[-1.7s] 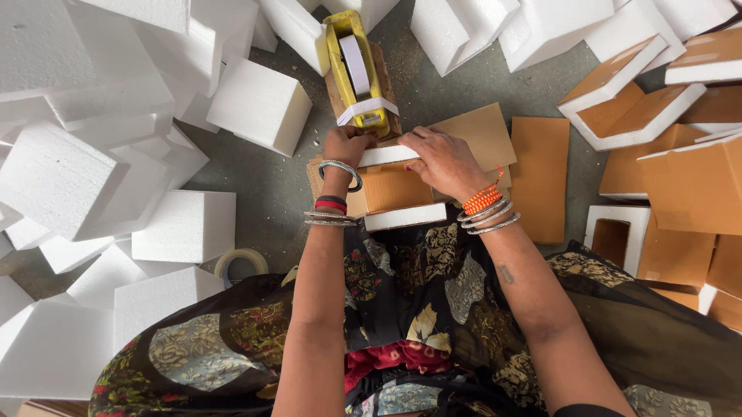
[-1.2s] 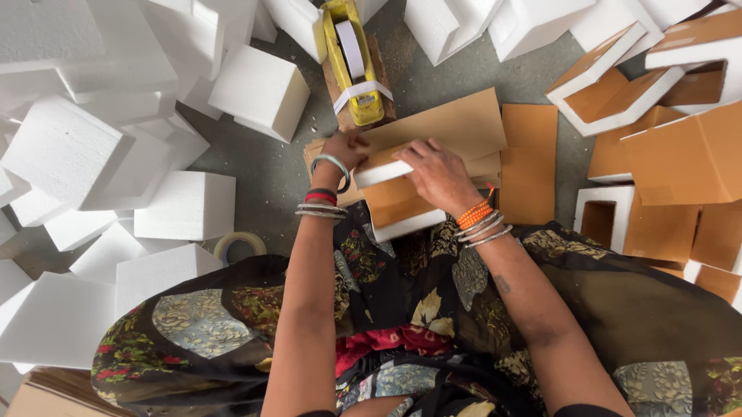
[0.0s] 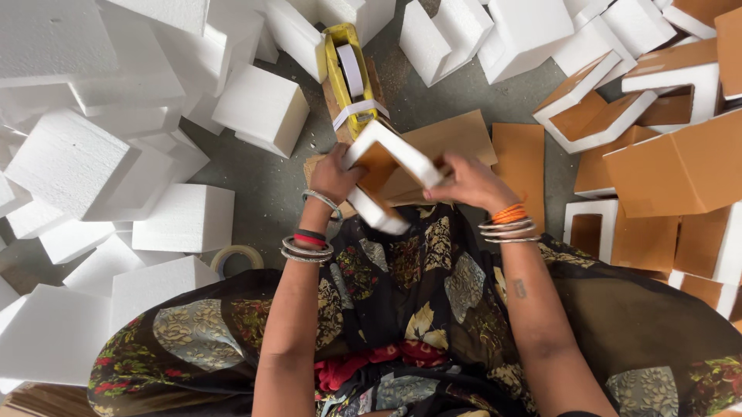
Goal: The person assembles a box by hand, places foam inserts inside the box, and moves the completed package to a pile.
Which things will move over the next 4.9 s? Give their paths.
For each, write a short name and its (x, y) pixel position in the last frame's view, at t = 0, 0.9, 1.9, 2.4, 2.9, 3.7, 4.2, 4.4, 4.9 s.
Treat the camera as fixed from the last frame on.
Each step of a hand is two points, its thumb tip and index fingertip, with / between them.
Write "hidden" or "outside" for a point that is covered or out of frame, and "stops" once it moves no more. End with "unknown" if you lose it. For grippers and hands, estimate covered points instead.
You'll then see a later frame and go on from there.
left hand: (365, 169)/(353, 157) (368, 173)/(359, 154) (361, 166)/(361, 148) (358, 168)/(362, 146) (358, 170)/(363, 148) (353, 169)/(359, 146) (355, 171)/(360, 154) (356, 173)/(361, 157) (366, 176)/(368, 159)
right hand: (428, 188)/(440, 163) (378, 140)/(380, 142) (383, 181)/(384, 162) (381, 183)/(389, 165) (381, 174)/(389, 159) (368, 196)/(372, 175) (386, 127)/(391, 98) (367, 125)/(374, 94) (375, 134)/(383, 98)

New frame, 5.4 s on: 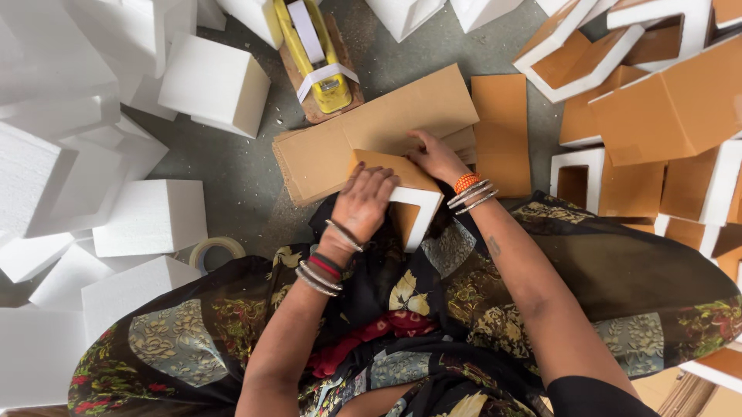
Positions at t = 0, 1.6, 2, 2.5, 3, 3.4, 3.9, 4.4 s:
cardboard-covered U-shaped foam box: (397, 197) outside outside outside outside outside hidden hidden
left hand: (385, 194)/(394, 178) (365, 217)/(359, 162) (362, 232)/(356, 189) (363, 236)/(360, 199) (360, 238)/(360, 208) (353, 204)/(350, 182) (335, 175)/(309, 141) (345, 181)/(315, 139)
right hand: (409, 156)/(410, 134) outside outside outside (489, 152)/(492, 139) (478, 135)/(488, 115) (501, 140)/(534, 119) (492, 97)/(512, 76)

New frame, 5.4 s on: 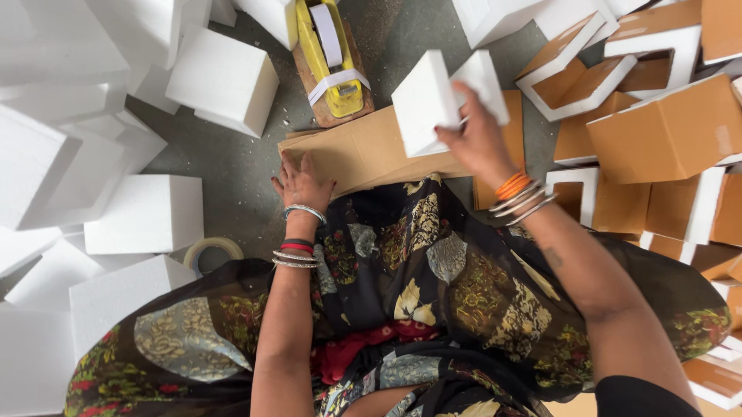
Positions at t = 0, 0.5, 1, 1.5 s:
white U-shaped foam insert: (446, 102) (395, 142) (364, 152) (360, 156)
long tan cardboard strip: (371, 148) (371, 148) (371, 148) (410, 148)
left hand: (334, 184)/(304, 152) (332, 160)/(312, 144) (343, 170)/(315, 154) (342, 166)/(311, 145)
right hand: (438, 131)/(457, 82) (368, 189)/(381, 145) (364, 237)/(350, 201) (429, 154)/(449, 130)

